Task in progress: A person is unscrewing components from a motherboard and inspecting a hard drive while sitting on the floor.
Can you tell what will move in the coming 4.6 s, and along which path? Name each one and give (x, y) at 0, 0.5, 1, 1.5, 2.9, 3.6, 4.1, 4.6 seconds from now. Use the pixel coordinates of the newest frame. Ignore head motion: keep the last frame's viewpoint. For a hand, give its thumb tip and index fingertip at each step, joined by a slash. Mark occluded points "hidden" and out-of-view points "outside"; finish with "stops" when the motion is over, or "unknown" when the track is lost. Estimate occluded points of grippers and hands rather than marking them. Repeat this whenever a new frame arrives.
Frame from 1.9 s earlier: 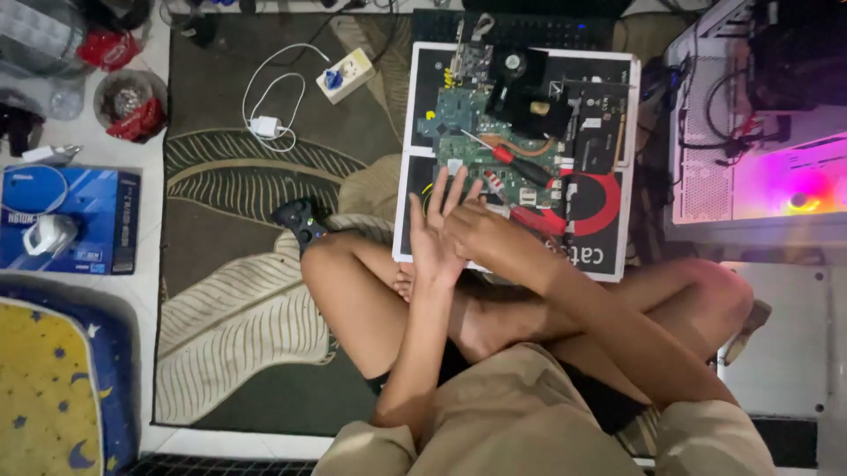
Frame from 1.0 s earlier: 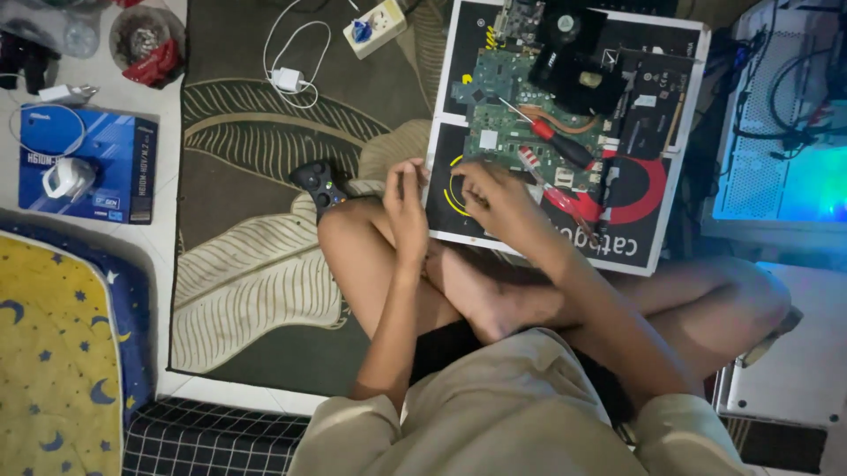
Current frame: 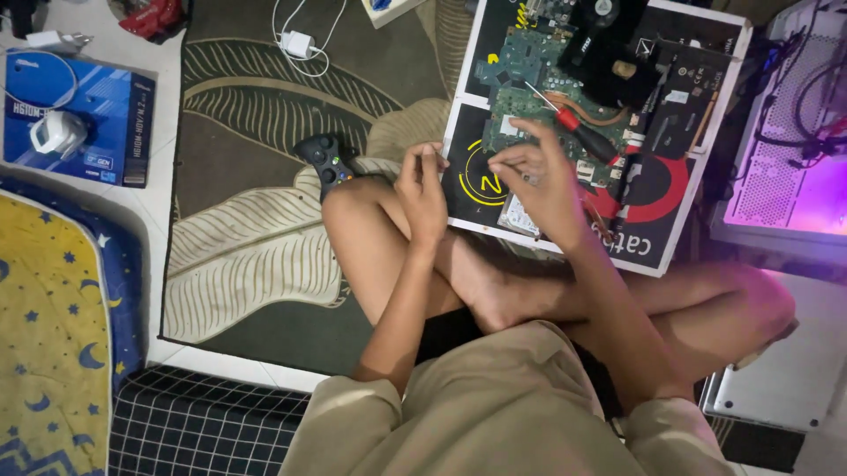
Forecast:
silver 2.5-inch hard drive: (520, 214) (534, 204) (524, 206) (529, 221) (539, 236) (548, 251) (554, 253) (555, 256)
left hand: (429, 149)/(444, 148) (562, 229)/(556, 187) (540, 240)/(530, 177) (557, 236)/(543, 206) (564, 248)/(554, 224) (581, 240)/(570, 217) (590, 240)/(575, 219) (588, 243)/(573, 222)
right hand: (495, 170)/(513, 121) (597, 219)/(646, 186) (589, 227)/(639, 193) (584, 221)/(651, 182) (594, 228)/(641, 185) (600, 228)/(604, 203) (608, 232)/(607, 206) (612, 229)/(618, 207)

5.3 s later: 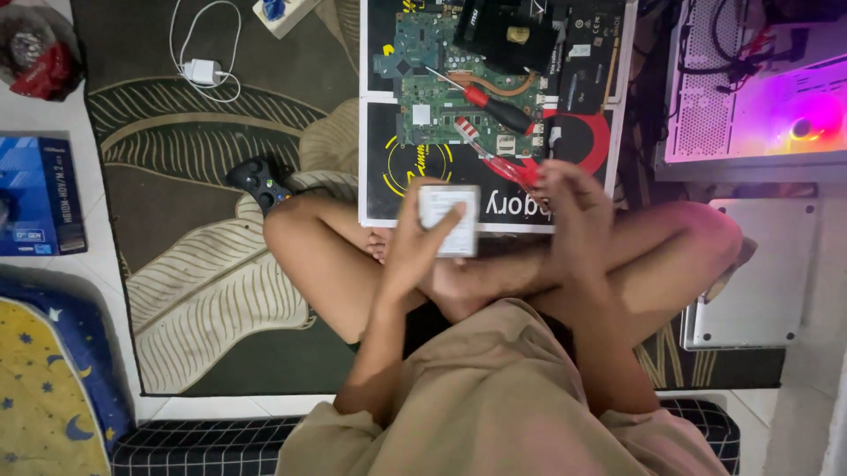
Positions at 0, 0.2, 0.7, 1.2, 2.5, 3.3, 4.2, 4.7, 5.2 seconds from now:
silver 2.5-inch hard drive: (449, 221) (395, 226) (327, 252) (366, 248) (447, 234) (455, 244) (463, 253) (462, 252) (459, 246)
left hand: (460, 212)/(442, 186) (403, 210)/(388, 192) (325, 236)/(311, 224) (369, 232)/(361, 216) (458, 233)/(439, 213) (474, 253)/(456, 234) (478, 265)/(459, 249) (480, 264)/(464, 246) (475, 254)/(454, 234)
right hand: (550, 176)/(548, 165) (599, 159)/(598, 150) (470, 192)/(463, 177) (427, 180)/(428, 172) (476, 204)/(477, 203) (481, 222)/(486, 218) (493, 237)/(501, 235) (492, 235)/(499, 234) (513, 218)/(513, 222)

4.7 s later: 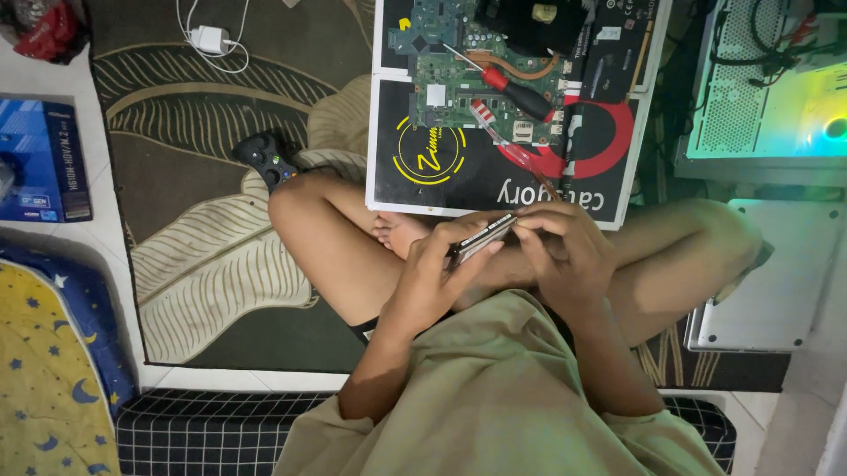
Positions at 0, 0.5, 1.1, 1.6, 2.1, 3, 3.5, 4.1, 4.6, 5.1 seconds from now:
silver 2.5-inch hard drive: (482, 238) (478, 231) (363, 217) (394, 207) (455, 183) (453, 186) (455, 185) (452, 184) (459, 183) (458, 180)
left hand: (500, 252)/(484, 232) (495, 241)/(473, 218) (372, 203)/(351, 188) (425, 201)/(405, 171) (463, 181)/(456, 154) (461, 182)/(454, 157) (464, 178)/(458, 156) (463, 173)/(454, 143) (469, 176)/(464, 148) (469, 176)/(464, 152)
right hand: (515, 222)/(523, 221) (538, 205)/(537, 209) (615, 144)/(607, 157) (529, 100)/(522, 104) (429, 9)/outside (424, 10)/outside outside/(420, 1) (462, 112)/(461, 103) (496, 160)/(497, 153) (493, 159)/(496, 153)

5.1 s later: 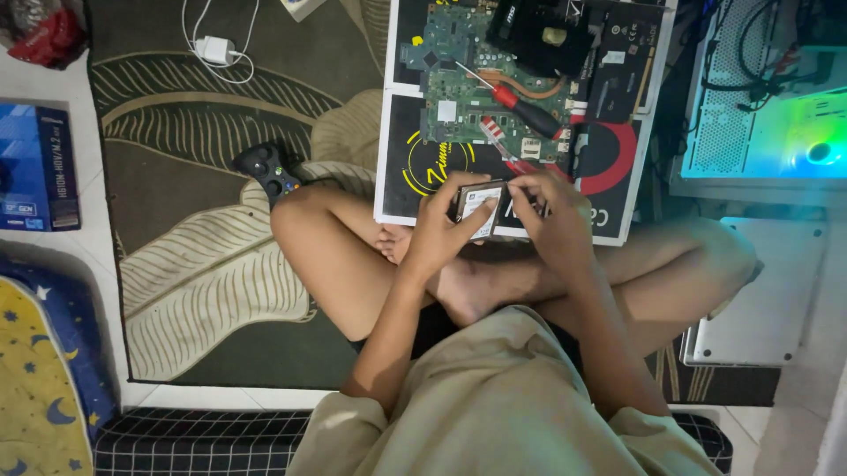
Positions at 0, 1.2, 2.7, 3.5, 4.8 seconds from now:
silver 2.5-inch hard drive: (479, 209) (474, 220) (460, 216) (490, 214) (488, 212)
slim black precision screwdriver: (578, 152) (578, 152) (595, 141) (604, 163) (572, 167)
left hand: (489, 205)/(485, 183) (484, 216)/(480, 189) (486, 203)/(475, 183) (507, 200)/(501, 174) (505, 200)/(502, 163)
right hand: (511, 190)/(514, 184) (508, 195)/(506, 195) (579, 129)/(608, 124) (590, 170)/(700, 134) (544, 176)/(620, 154)

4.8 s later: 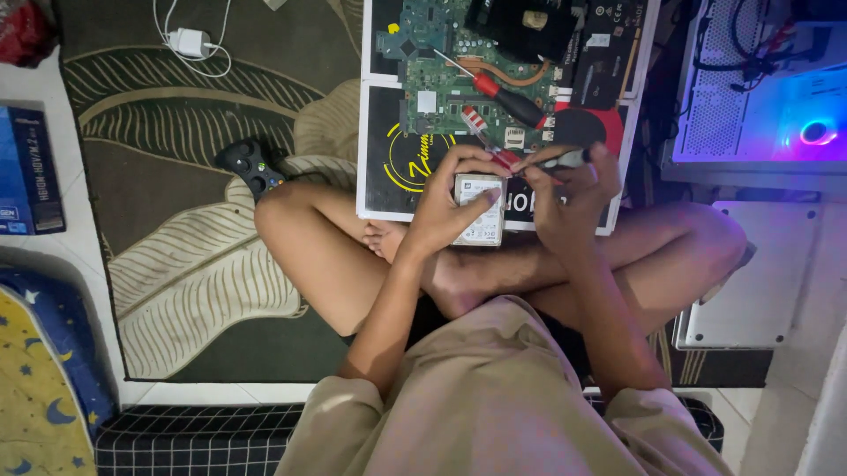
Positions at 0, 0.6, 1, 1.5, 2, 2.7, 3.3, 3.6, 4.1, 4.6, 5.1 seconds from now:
silver 2.5-inch hard drive: (479, 209) (477, 197) (478, 191) (477, 188) (477, 183) (479, 181) (486, 175) (484, 177) (479, 176) stops
slim black precision screwdriver: (560, 160) (533, 160) (530, 151) (529, 141) (532, 138) (534, 138) (534, 140) (541, 149) (533, 145) (527, 145) (525, 142)
left hand: (496, 197)/(490, 159) (490, 185)/(476, 148) (489, 175)/(474, 146) (488, 173)/(473, 147) (487, 170)/(470, 143) (490, 166)/(469, 143) (508, 172)/(480, 123) (505, 174)/(482, 122) (502, 162)/(479, 124) (499, 157)/(476, 132) (496, 155)/(473, 148)
right hand: (533, 171)/(606, 143) (491, 166)/(531, 169) (497, 162)/(536, 151) (504, 155)/(543, 125) (525, 153)/(554, 125) (502, 149)/(537, 130) (510, 147)/(537, 140) (518, 151)/(550, 142) (509, 151)/(546, 138) (504, 148)/(533, 147) (514, 151)/(540, 141)

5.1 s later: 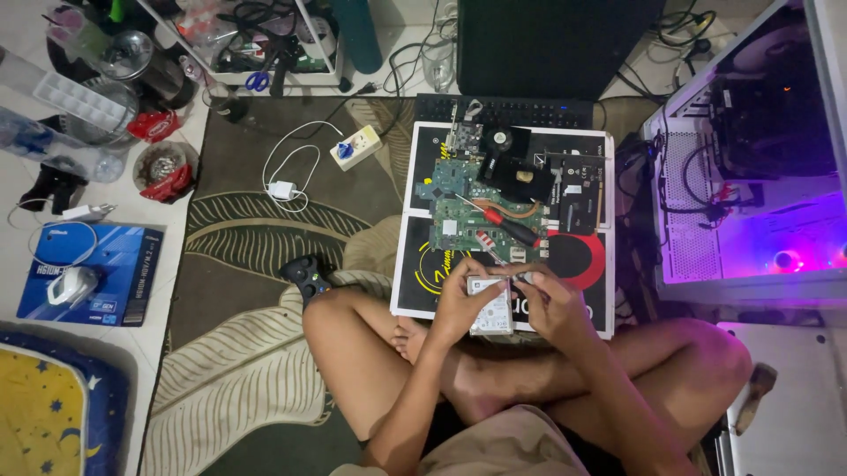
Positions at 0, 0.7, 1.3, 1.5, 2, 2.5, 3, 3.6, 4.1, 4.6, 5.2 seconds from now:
silver 2.5-inch hard drive: (490, 304) (489, 307) (488, 310) (487, 311) (491, 302) (489, 303) (471, 305) (406, 338) (415, 325) (426, 321) (442, 288)
slim black precision screwdriver: (524, 276) (523, 275) (522, 279) (523, 277) (549, 263) (565, 265) (556, 264) (540, 267) stops
left hand: (504, 289)/(486, 283) (505, 286)/(482, 289) (506, 291)/(482, 300) (508, 291)/(484, 298) (511, 295)/(488, 272) (507, 295)/(494, 276) (479, 297)/(469, 274) (419, 340)/(391, 310) (432, 331)/(400, 297) (437, 324)/(409, 294) (449, 288)/(414, 282)
right hand: (518, 284)/(536, 276) (518, 284)/(525, 274) (524, 288)/(531, 271) (517, 290)/(526, 282) (553, 290)/(578, 252) (564, 283)/(580, 255) (562, 274)/(567, 261) (427, 289)/(422, 285) (424, 288)/(426, 282) (455, 285)/(453, 282) (484, 313)/(478, 313)

